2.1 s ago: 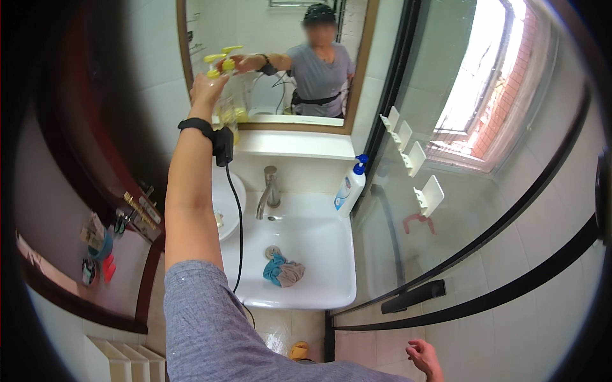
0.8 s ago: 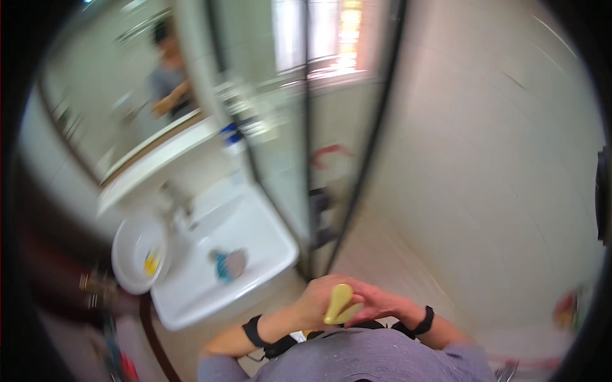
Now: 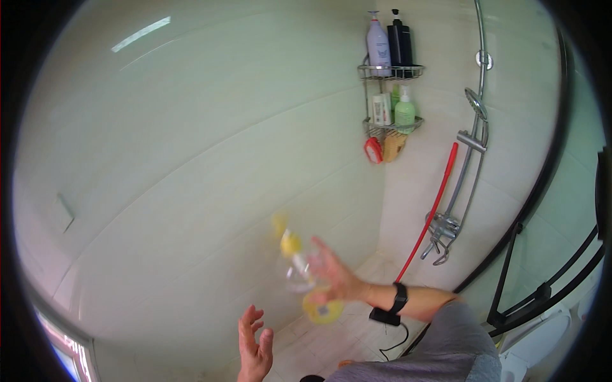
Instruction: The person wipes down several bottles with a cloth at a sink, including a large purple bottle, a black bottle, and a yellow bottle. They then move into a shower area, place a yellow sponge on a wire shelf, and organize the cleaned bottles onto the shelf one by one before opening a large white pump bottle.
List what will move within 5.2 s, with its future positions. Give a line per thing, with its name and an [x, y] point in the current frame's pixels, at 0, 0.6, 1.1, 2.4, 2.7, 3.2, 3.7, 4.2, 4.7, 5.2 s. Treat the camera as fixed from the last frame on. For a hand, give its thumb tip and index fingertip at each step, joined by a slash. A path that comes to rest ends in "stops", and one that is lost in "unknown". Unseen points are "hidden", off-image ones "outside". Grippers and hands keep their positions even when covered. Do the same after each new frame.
clear bottle with yellow pump: [308, 279] [403, 27] [393, 30] [388, 42] [387, 41] [379, 40] [358, 38] [349, 36] stops
left hand: [266, 330]/[248, 308] [272, 275]/[259, 253] [301, 230]/[288, 209] [392, 55]/[378, 50] [390, 57]/[375, 50] [387, 57]/[373, 51] [373, 50]/[340, 34] [365, 50]/[328, 31] stops
right hand: [314, 300]/[316, 238] [395, 20]/[433, 5] [384, 28]/[412, 13] [390, 51]/[404, 38] [388, 53]/[401, 38] [388, 59]/[394, 48] [385, 36]/[386, 31] [366, 19]/[374, 22] [368, 5]/[372, 9] [404, 46]/[419, 40]

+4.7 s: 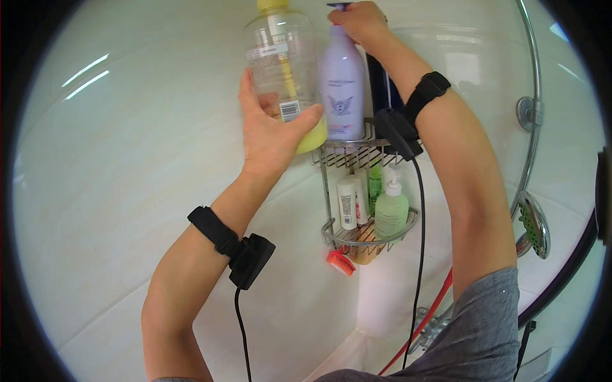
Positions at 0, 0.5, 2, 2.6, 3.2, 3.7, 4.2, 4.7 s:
clear bottle with yellow pump: [285, 84] [292, 86] [392, 100] [387, 103] [394, 106] hidden hidden hidden
purple pump bottle: [342, 88] [340, 94] [340, 94] [335, 96] [345, 100] hidden hidden hidden
black pump bottle: [383, 91] [393, 93] [366, 82] [366, 82] [366, 82] hidden hidden hidden
left hand: [317, 111]/[247, 79] [321, 114]/[254, 81] [403, 133]/[367, 105] [343, 132]/[308, 111] [299, 339]/[304, 334] outside unknown
right hand: [330, 17]/[338, 26] [396, 92]/[420, 78] [405, 109]/[411, 99] [398, 125]/[410, 107] [361, 302]/[362, 296] outside outside outside

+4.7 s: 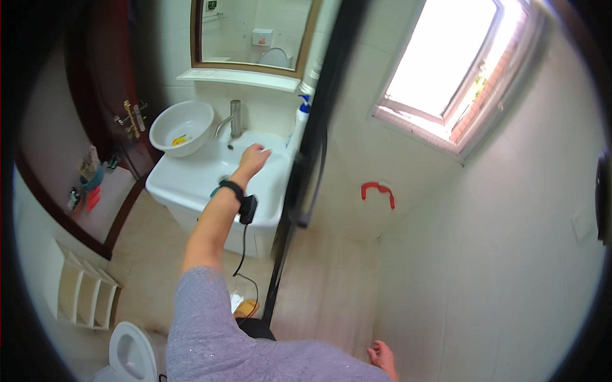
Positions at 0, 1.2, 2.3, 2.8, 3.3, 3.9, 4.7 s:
large white bottle: [298, 130] [205, 196] [368, 338] [378, 353] [378, 363] [381, 370] outside
blue pump head with white tube: [305, 104] [176, 156] [354, 281] [387, 316] [392, 331] [394, 291] [326, 226]
left hand: [270, 151]/[262, 148] [193, 164]/[189, 157] [370, 285]/[358, 294] [382, 336]/[397, 309] [378, 346]/[398, 323] [402, 298]/[406, 290] [337, 209]/[345, 214]
right hand: [368, 351]/[376, 343] [277, 285]/[282, 276] [367, 368]/[401, 363] outside/[397, 363] outside/[396, 369] outside/[409, 381] outside

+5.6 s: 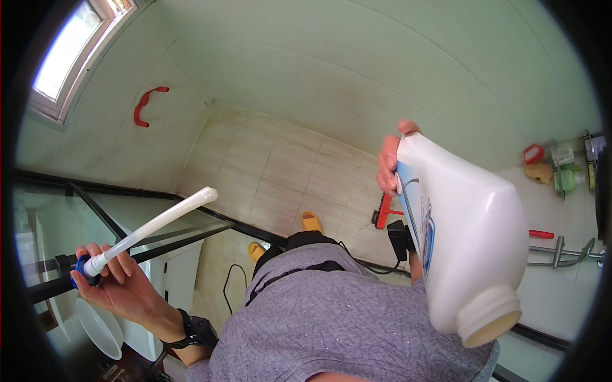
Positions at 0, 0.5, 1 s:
large white bottle: [464, 234] [463, 240] [388, 258]
right hand: [427, 149]/[405, 118] [431, 138]/[414, 110] [450, 191]/[388, 127]

